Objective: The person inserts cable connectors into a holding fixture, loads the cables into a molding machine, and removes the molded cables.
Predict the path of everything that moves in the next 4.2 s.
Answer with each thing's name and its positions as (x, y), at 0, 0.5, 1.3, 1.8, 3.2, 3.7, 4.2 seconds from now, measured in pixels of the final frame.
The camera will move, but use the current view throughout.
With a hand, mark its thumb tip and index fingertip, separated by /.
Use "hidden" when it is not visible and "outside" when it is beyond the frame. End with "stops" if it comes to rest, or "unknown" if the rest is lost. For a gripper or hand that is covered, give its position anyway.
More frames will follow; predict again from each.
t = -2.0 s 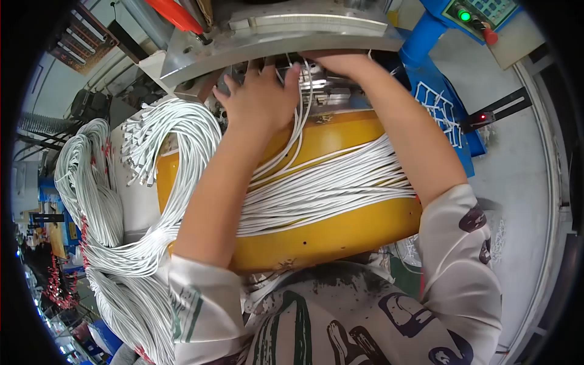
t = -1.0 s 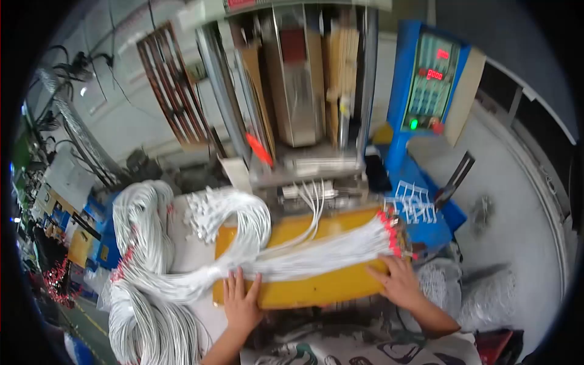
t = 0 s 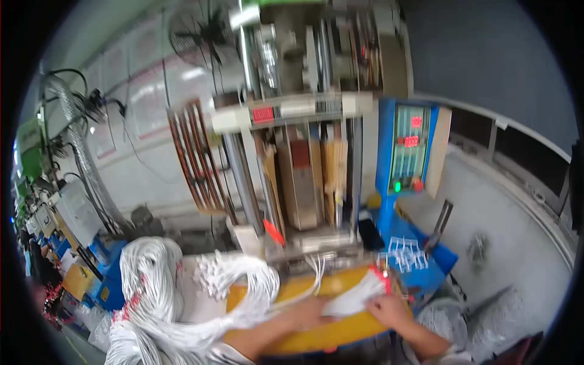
bunch of four white cables with red connectors: hidden (328, 290) (327, 293) (334, 313) (330, 314) (331, 310) (330, 315)
metal connector fixture bar: hidden hidden hidden hidden (325, 259) (325, 270) (325, 274)
left hand: (337, 318)/(329, 305) (305, 299)/(305, 298) (312, 300)/(312, 299) (341, 297)/(345, 297) (332, 286)/(334, 287) (329, 282)/(332, 282) (324, 279)/(329, 285)
right hand: (365, 305)/(372, 308) (370, 280)/(364, 271) (341, 294)/(348, 290) (351, 277)/(348, 268) (341, 269)/(335, 266) (335, 284)/(336, 271) (336, 283)/(338, 273)

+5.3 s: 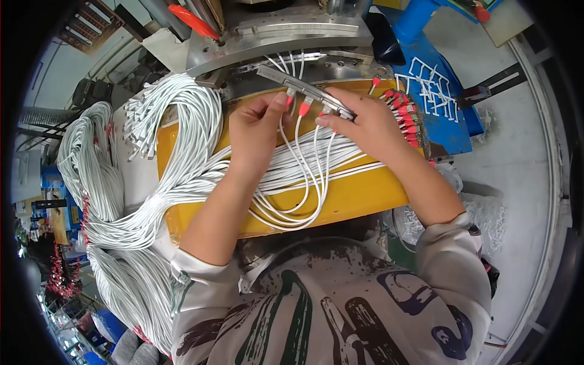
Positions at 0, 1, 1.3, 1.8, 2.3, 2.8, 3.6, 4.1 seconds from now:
bunch of four white cables: (294, 68) (285, 81) (290, 102) (240, 103) (224, 98) (224, 98) hidden hidden
bunch of four white cables with red connectors: (312, 178) (325, 171) (325, 171) (325, 171) (339, 150) (294, 71) (295, 91) (289, 93)
metal connector fixture bar: (306, 91) (350, 119) (350, 119) (350, 119) (345, 101) hidden hidden hidden
white plastic molding runner: hidden hidden (284, 38) (275, 77) hidden hidden hidden hidden
left hand: (282, 98)/(289, 101) (281, 43)/(289, 43) (285, 82)/(291, 79) (192, 106)/(201, 106) (350, 177)/(351, 164) (307, 44)/(298, 53) (240, 83)/(231, 78) (230, 230)/(229, 200)
right hand: (324, 120)/(331, 94) (318, 11)/(320, 4) (322, 25)/(324, 29) (286, 80)/(287, 71) (376, 121)/(379, 113) (299, 10)/(302, 4) (296, 42)/(310, 52) (385, 198)/(381, 169)

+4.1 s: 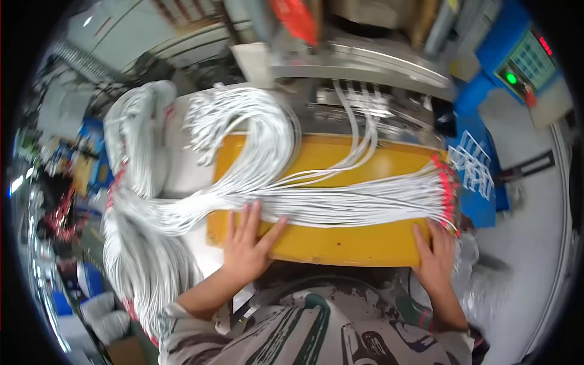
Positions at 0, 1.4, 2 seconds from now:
left hand: (268, 248)/(279, 222) (342, 231)/(348, 192) (335, 191)/(335, 179)
right hand: (412, 255)/(416, 230) outside (447, 177)/(439, 156)

